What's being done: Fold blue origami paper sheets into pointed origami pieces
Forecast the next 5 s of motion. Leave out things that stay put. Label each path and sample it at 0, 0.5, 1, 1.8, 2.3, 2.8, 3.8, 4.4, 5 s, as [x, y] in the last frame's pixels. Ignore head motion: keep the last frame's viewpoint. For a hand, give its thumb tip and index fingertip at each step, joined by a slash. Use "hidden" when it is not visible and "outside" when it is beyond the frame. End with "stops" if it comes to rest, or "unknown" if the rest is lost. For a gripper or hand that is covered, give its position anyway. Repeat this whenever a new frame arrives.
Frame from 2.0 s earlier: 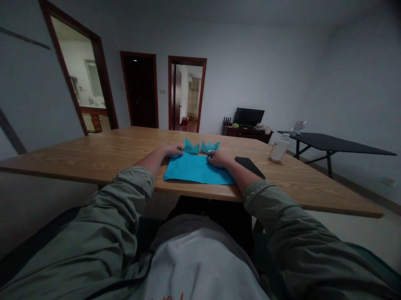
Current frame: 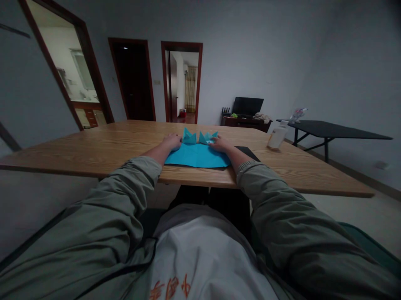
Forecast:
light blue origami paper boat: [189, 137] [190, 138] [187, 136] [182, 126] [174, 127] [164, 133] [157, 137] stops
bright blue paper sheet: [197, 157] [197, 157] [197, 157] [202, 146] [203, 145] [200, 150] [200, 155] stops
left hand: [182, 143]/[182, 142] [183, 144]/[187, 130] [183, 143]/[184, 136] [185, 129]/[179, 127] [174, 128]/[169, 126] [168, 139]/[164, 134] [197, 153]/[197, 149] stops
right hand: [209, 144]/[211, 139] [207, 143]/[211, 135] [209, 142]/[214, 138] [202, 141]/[206, 145] [206, 136]/[211, 142] [208, 136]/[212, 144] unknown

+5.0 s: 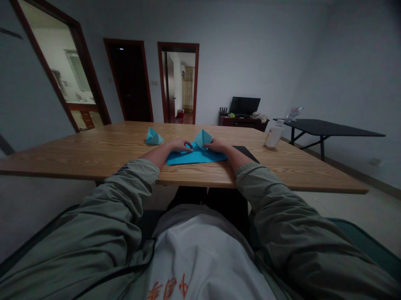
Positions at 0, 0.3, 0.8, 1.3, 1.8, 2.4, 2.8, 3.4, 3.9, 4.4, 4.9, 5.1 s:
light blue origami paper boat: [203, 139] [204, 138] [203, 134] [201, 130] [194, 135] [194, 136] [194, 136] [193, 143] [199, 144] [196, 141] stops
bright blue paper sheet: [197, 156] [197, 154] [197, 149] stops
left hand: [193, 152]/[192, 148] [193, 152]/[191, 147] [191, 147]/[191, 146] [201, 135]/[200, 131] [190, 137]/[190, 136] [189, 138]/[190, 137] [190, 139]/[191, 136] [194, 142]/[191, 141] [199, 144]/[198, 143] [194, 139]/[195, 136] [192, 138]/[193, 136] [191, 137]/[193, 135]
right hand: [203, 147]/[209, 149] [204, 146]/[209, 148] [206, 142]/[206, 145] [198, 136]/[197, 137] [199, 144]/[201, 146] [203, 147]/[203, 148] [202, 147]/[202, 147] [200, 146]/[200, 139] [201, 144]/[199, 139] [201, 142]/[200, 135] [201, 142]/[200, 140] [201, 143]/[200, 141]

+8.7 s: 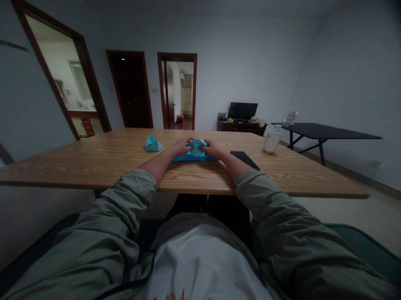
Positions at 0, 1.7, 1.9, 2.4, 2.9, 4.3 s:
light blue origami paper boat: [197, 148] [197, 138] [197, 137] [198, 136] [197, 137] [201, 139]
left hand: [192, 147]/[195, 141] [198, 133]/[201, 132] [201, 138]/[200, 132] [196, 141]/[193, 138] [187, 135]/[187, 132] [202, 141]/[199, 132]

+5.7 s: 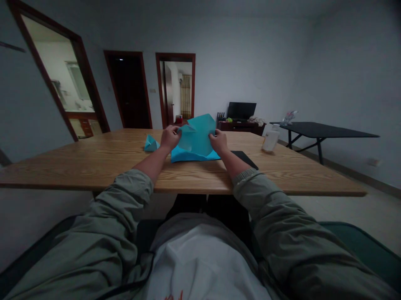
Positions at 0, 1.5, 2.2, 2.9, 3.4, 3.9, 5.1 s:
light blue origami paper boat: [152, 145] [152, 145] [152, 145] [152, 145] [152, 145] [158, 143] [194, 140]
light blue origami paper boat: [197, 136] [195, 149] [193, 153] [194, 154] stops
left hand: [181, 131]/[182, 130] [174, 153]/[175, 147] [183, 151]/[187, 144] [188, 152]/[184, 148] [160, 132]/[158, 130] [162, 150]/[158, 146] [195, 136]/[193, 128]
right hand: [210, 134]/[209, 135] [215, 151]/[216, 145] [202, 154]/[198, 154] [203, 152]/[205, 148] [203, 152]/[206, 149] [203, 152]/[206, 149] [197, 143]/[195, 139]

